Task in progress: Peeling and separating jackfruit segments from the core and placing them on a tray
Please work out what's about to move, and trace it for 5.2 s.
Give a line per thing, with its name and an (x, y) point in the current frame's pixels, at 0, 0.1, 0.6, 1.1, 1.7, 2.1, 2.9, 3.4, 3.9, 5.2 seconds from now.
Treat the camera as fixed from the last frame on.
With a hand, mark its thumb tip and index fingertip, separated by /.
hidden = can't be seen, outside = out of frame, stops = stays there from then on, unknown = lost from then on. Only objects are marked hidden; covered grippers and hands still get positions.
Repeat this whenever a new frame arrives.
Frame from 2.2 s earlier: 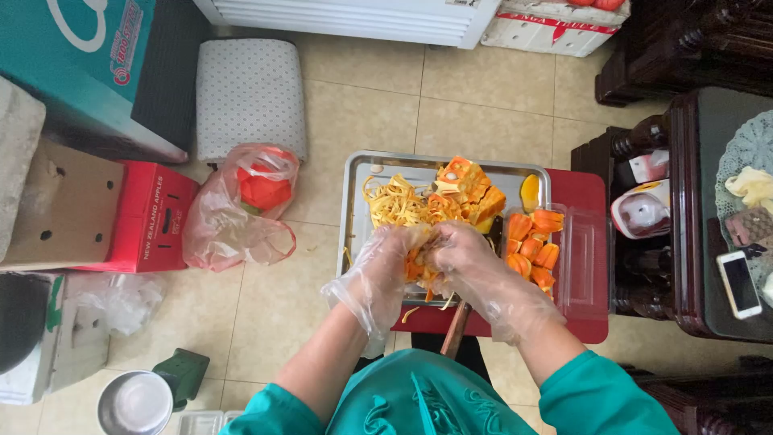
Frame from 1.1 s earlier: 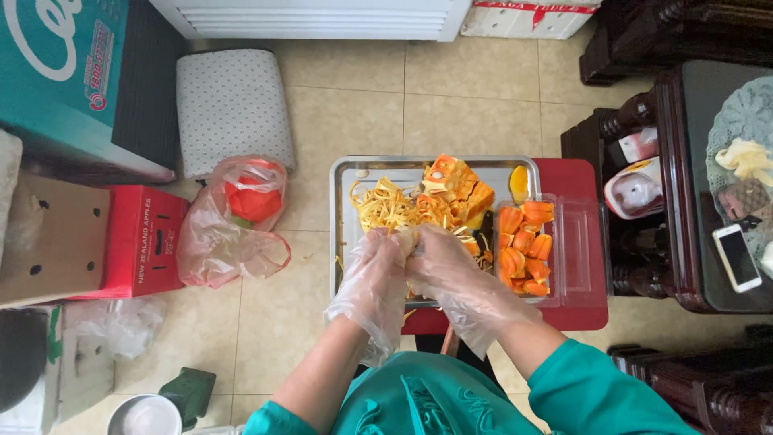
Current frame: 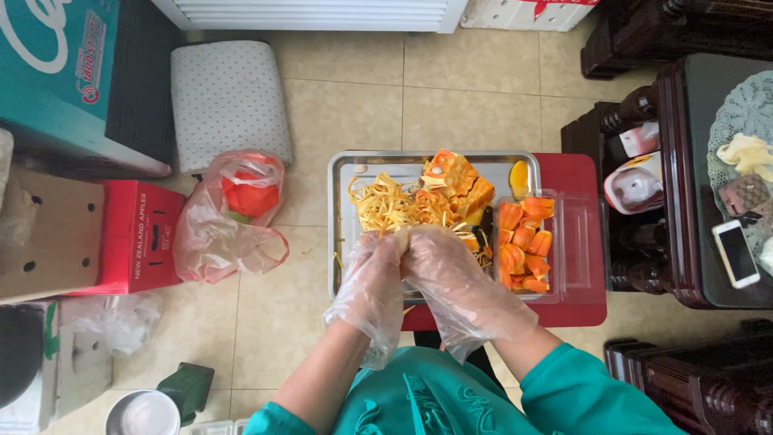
orange jackfruit pod: (398, 266) (399, 267) (398, 270) (397, 249) (367, 240) (366, 240) (362, 239) (376, 233) (408, 233) (552, 272)
left hand: (409, 242)/(416, 240) (409, 243)/(415, 249) (410, 244)/(406, 240) (373, 208)/(386, 214) (355, 212)/(373, 216) (346, 221)/(367, 219) (338, 223)/(367, 220) (351, 214)/(378, 210) (391, 208)/(418, 199) (420, 266)/(421, 253)
right hand: (407, 265)/(406, 263) (404, 259)/(406, 262) (435, 228)/(438, 222) (422, 221)/(437, 238) (404, 259)/(409, 230) (428, 229)/(428, 220) (431, 270)/(431, 243) (460, 227)/(462, 193) (465, 242)/(466, 214) (550, 277)/(545, 273)

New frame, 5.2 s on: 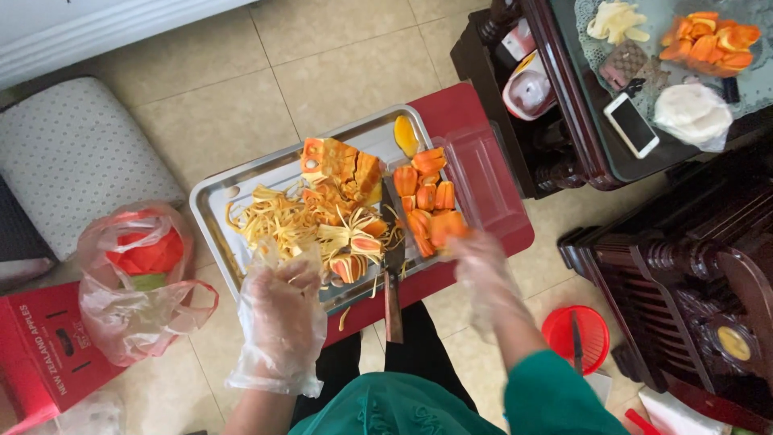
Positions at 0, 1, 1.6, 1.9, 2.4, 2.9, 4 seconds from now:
orange jackfruit segment with pale fibers: (348, 267) (348, 267) (348, 267) (348, 267) (348, 267) (346, 266) (297, 307)
orange jackfruit segment with pale fibers: (366, 245) (366, 245) (366, 245) (364, 241) (354, 247) (350, 242) (338, 236)
left hand: (311, 282)/(308, 267) (319, 302)/(315, 290) (234, 294)/(236, 282) (227, 319)/(230, 300) (288, 317)/(298, 315) (345, 301)/(344, 294) (290, 296)/(287, 277)
right hand: (444, 237)/(442, 233) (435, 236)/(445, 218) (379, 249)/(379, 233) (372, 252)/(380, 246) (375, 260)/(365, 243) (343, 263)/(359, 236) (340, 244)/(338, 239)

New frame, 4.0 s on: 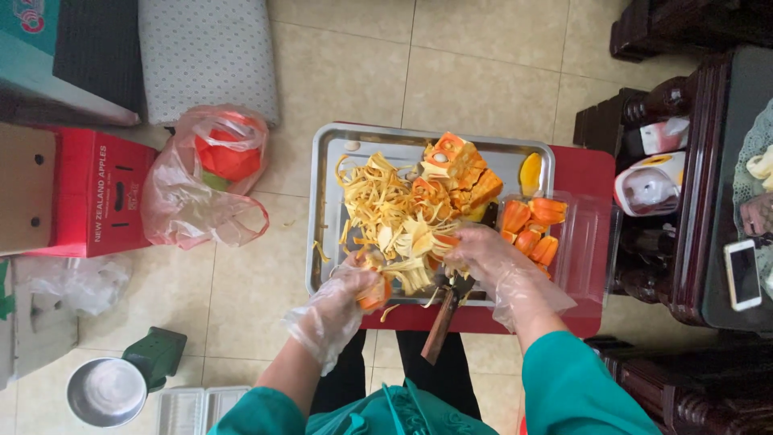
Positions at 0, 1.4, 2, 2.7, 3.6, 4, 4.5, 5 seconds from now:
orange jackfruit segment with pale fibers: (372, 288) (375, 249) (392, 246) (379, 241) (383, 251) (389, 250) (382, 246) (386, 245)
bunch of pale jackfruit fibers: hidden (405, 207) (408, 204) (355, 184) (358, 193) (390, 224) (378, 209) (374, 208)
left hand: (379, 277)/(378, 255) (351, 242)/(395, 241) (386, 229)/(419, 227) (342, 238)/(374, 201) (360, 261)/(370, 200) (415, 304)/(399, 203) (402, 260)/(384, 195) (381, 245)/(351, 187)
right hand: (444, 252)/(441, 245) (468, 262)/(472, 245) (404, 255)/(417, 255) (466, 293)/(472, 267) (401, 300)/(416, 308) (397, 323)/(398, 288) (406, 296)/(394, 255) (416, 279)/(417, 272)

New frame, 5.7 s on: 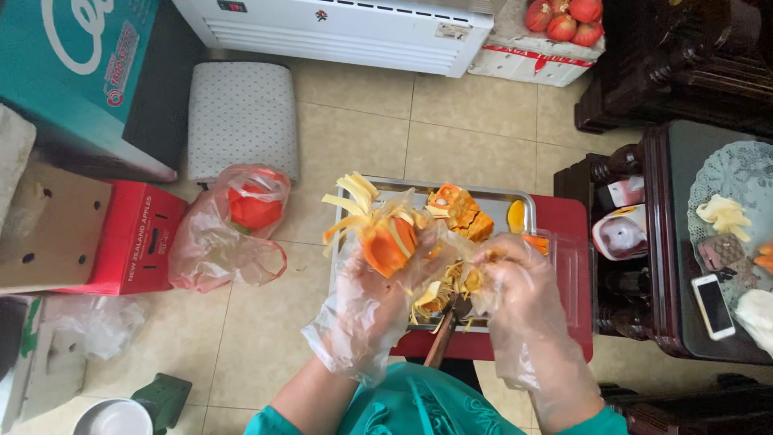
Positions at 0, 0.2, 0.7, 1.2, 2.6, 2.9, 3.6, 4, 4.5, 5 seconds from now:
orange jackfruit segment with pale fibers: (388, 244) (397, 258) (422, 272) (426, 290) (417, 290) (414, 289) (418, 298) (416, 279) (414, 287) (411, 267)
bunch of pale jackfruit fibers: (355, 205) (375, 212) (419, 227) (439, 248) (442, 254) (442, 256) (439, 258) (434, 261) (456, 257) (442, 253)
left hand: (387, 233)/(408, 220) (393, 239)/(422, 229) (413, 258)/(427, 233) (414, 249)/(442, 249) (373, 238)/(413, 238) (375, 238)/(413, 232) (443, 271)/(428, 250) (438, 298)/(429, 260) (422, 240)/(408, 236) (432, 273)/(424, 251)
right hand: (485, 272)/(474, 261) (491, 260)/(480, 255) (467, 269)/(465, 251) (436, 271)/(439, 259) (440, 278)/(436, 257) (439, 281)/(433, 258) (439, 287)/(431, 263) (438, 289)/(434, 250) (432, 280)/(448, 261) (426, 274)/(428, 243)

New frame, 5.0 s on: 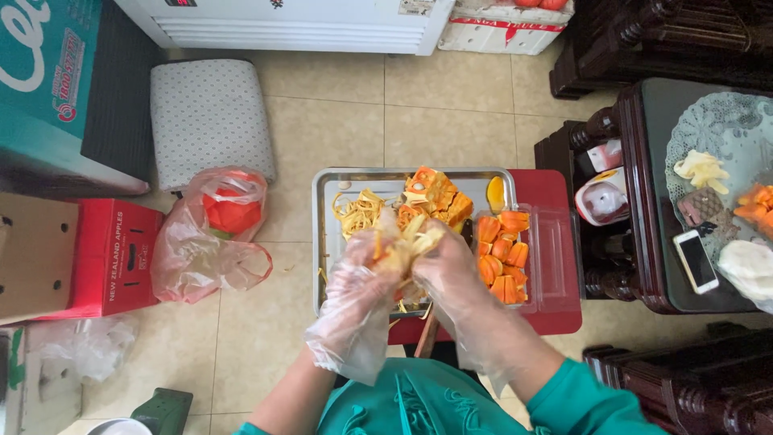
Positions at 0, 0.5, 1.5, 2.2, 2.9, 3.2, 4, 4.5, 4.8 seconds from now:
orange jackfruit segment with pale fibers: (388, 257) (362, 253) (390, 277) (363, 262) (370, 250) (373, 246) (392, 252) (387, 253) (395, 253)
bunch of pale jackfruit fibers: (418, 239) (450, 256) hidden hidden hidden hidden hidden hidden hidden
left hand: (409, 262)/(401, 239) (400, 229)/(389, 216) (402, 246)/(397, 237) (355, 243)/(371, 245) (342, 232)/(384, 220) (371, 226)/(404, 217) (372, 230)/(414, 223) (389, 241)/(418, 232) (401, 241)/(425, 240)
right hand: (404, 262)/(404, 230) (415, 278)/(432, 249) (411, 259)/(434, 262) (423, 254)/(427, 254) (448, 248)/(442, 241) (397, 270)/(402, 257) (407, 271)/(408, 261) (412, 270)/(410, 265) (413, 272)/(421, 271)

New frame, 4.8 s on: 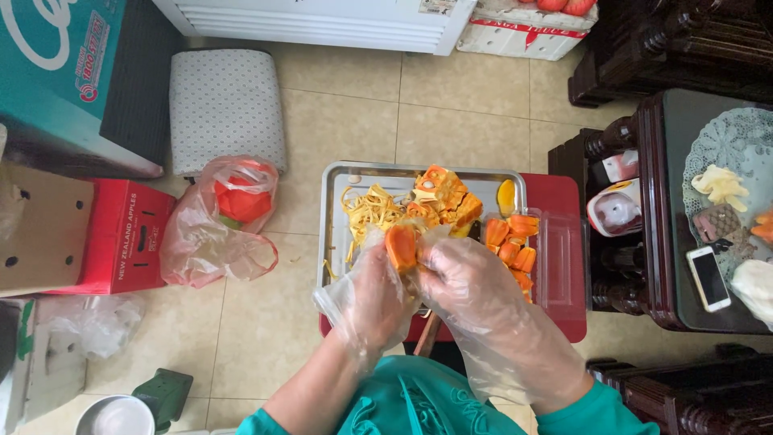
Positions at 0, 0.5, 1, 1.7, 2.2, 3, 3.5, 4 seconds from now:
orange jackfruit segment with pale fibers: (402, 248) (407, 261) (411, 259) (414, 262) (404, 263) (405, 252) (407, 256) (413, 259)
left hand: (409, 236)/(434, 237) (391, 242)/(421, 249) (416, 239)/(425, 222) (406, 239)/(417, 229) (403, 241)/(404, 252) (398, 238)/(416, 229) (405, 234)/(421, 228) (403, 238)/(416, 234)
right hand: (419, 268)/(427, 267) (436, 250)/(441, 254) (421, 275)/(439, 275) (459, 263)/(451, 264) (426, 283)/(428, 239) (406, 276)/(405, 235) (421, 274)/(415, 234) (437, 260)/(420, 246)

